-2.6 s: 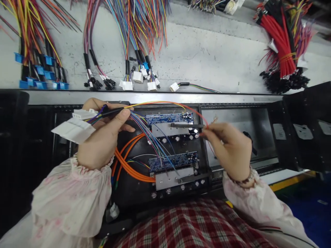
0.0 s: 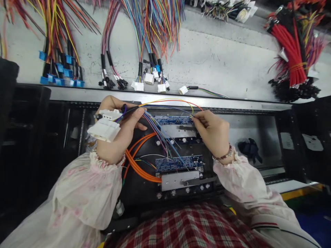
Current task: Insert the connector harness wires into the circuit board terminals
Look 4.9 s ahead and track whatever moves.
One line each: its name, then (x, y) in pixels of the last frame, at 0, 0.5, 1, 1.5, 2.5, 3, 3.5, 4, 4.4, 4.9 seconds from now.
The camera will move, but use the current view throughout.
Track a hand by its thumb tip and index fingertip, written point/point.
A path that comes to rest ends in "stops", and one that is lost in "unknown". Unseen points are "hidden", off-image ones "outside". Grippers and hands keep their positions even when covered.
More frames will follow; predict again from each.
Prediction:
right hand: (196, 120)/(193, 119) (196, 119)/(194, 119) (192, 143)/(190, 145) (195, 121)/(193, 121) (188, 117)/(185, 117) (181, 118)/(180, 118) (171, 128)/(173, 129) (183, 117)/(182, 118) stops

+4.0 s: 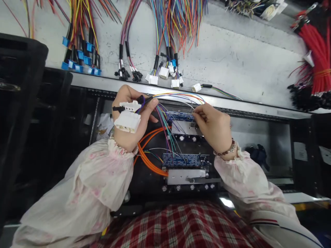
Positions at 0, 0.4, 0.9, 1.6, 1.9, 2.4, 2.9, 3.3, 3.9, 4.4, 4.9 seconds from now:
right hand: (194, 114)/(193, 115) (195, 114)/(194, 115) (195, 114)/(193, 113) (184, 115)/(181, 117) (182, 117)/(179, 117) (177, 118)/(179, 118) (172, 115)/(170, 116) (172, 114)/(169, 116) (172, 115)/(170, 116) (213, 117)/(209, 117) (206, 117)/(202, 117)

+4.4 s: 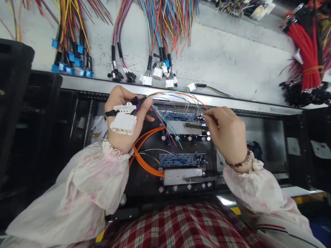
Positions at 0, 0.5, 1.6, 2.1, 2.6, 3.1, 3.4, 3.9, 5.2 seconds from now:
right hand: (207, 116)/(203, 116) (200, 116)/(197, 116) (174, 116)/(172, 117) (172, 116)/(173, 115) (189, 114)/(186, 113) (186, 113)/(185, 113) (186, 131)/(188, 130) (185, 114)/(184, 113) (180, 121)/(181, 119)

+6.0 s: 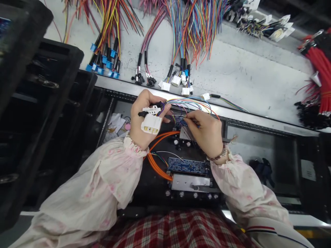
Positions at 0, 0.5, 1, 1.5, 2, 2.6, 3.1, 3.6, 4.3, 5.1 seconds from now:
multicolor wire harness with white connectors: (162, 106) (161, 105) (163, 106) (162, 107) (160, 107) (161, 106) (165, 107) (166, 111) (165, 111) (154, 117)
flat metal clamp arm: hidden hidden (211, 125) (211, 127) (219, 127) (209, 139) (204, 139) (204, 139) (204, 139) hidden
left hand: (174, 105)/(161, 104) (174, 104)/(162, 104) (175, 106)/(164, 104) (175, 107)/(165, 104) (175, 106)/(163, 103) (176, 107)/(164, 103) (177, 109)/(165, 106) (170, 113)/(165, 110) (167, 111)/(165, 111) (147, 123)/(159, 113)
right hand: (188, 119)/(185, 121) (186, 119)/(184, 120) (213, 124)/(208, 123) (214, 127)/(210, 125) (223, 132)/(217, 129) (217, 142)/(215, 138) (207, 123)/(205, 123) (207, 124)/(205, 123) (206, 125)/(204, 124) (171, 109)/(168, 95)

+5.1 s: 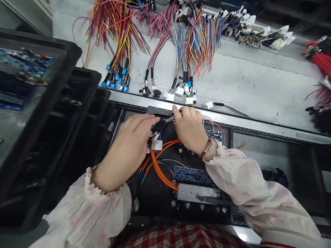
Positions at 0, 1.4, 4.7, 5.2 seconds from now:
pink wire harness with black connectors: (152, 73) (192, 111) hidden (163, 114)
left hand: (154, 133)/(165, 124) (191, 126)/(206, 113) unknown
right hand: (176, 119)/(172, 106) (212, 109)/(197, 51) (201, 132)/(199, 130) (200, 133)/(199, 134)

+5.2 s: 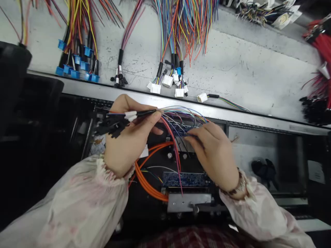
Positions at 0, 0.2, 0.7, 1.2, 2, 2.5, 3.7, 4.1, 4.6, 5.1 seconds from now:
left hand: (164, 114)/(156, 114) (164, 114)/(152, 116) (165, 115)/(150, 118) (165, 114)/(152, 116) (162, 114)/(151, 119) (160, 112)/(150, 119) (165, 115)/(148, 116) stops
right hand: (194, 137)/(192, 137) (195, 133)/(190, 132) (190, 131)/(185, 131) (188, 139)/(186, 141) (201, 133)/(198, 133) (201, 133)/(198, 133) (192, 131)/(188, 131) (191, 130)/(188, 130) (189, 131)/(186, 131) (190, 142)/(190, 142)

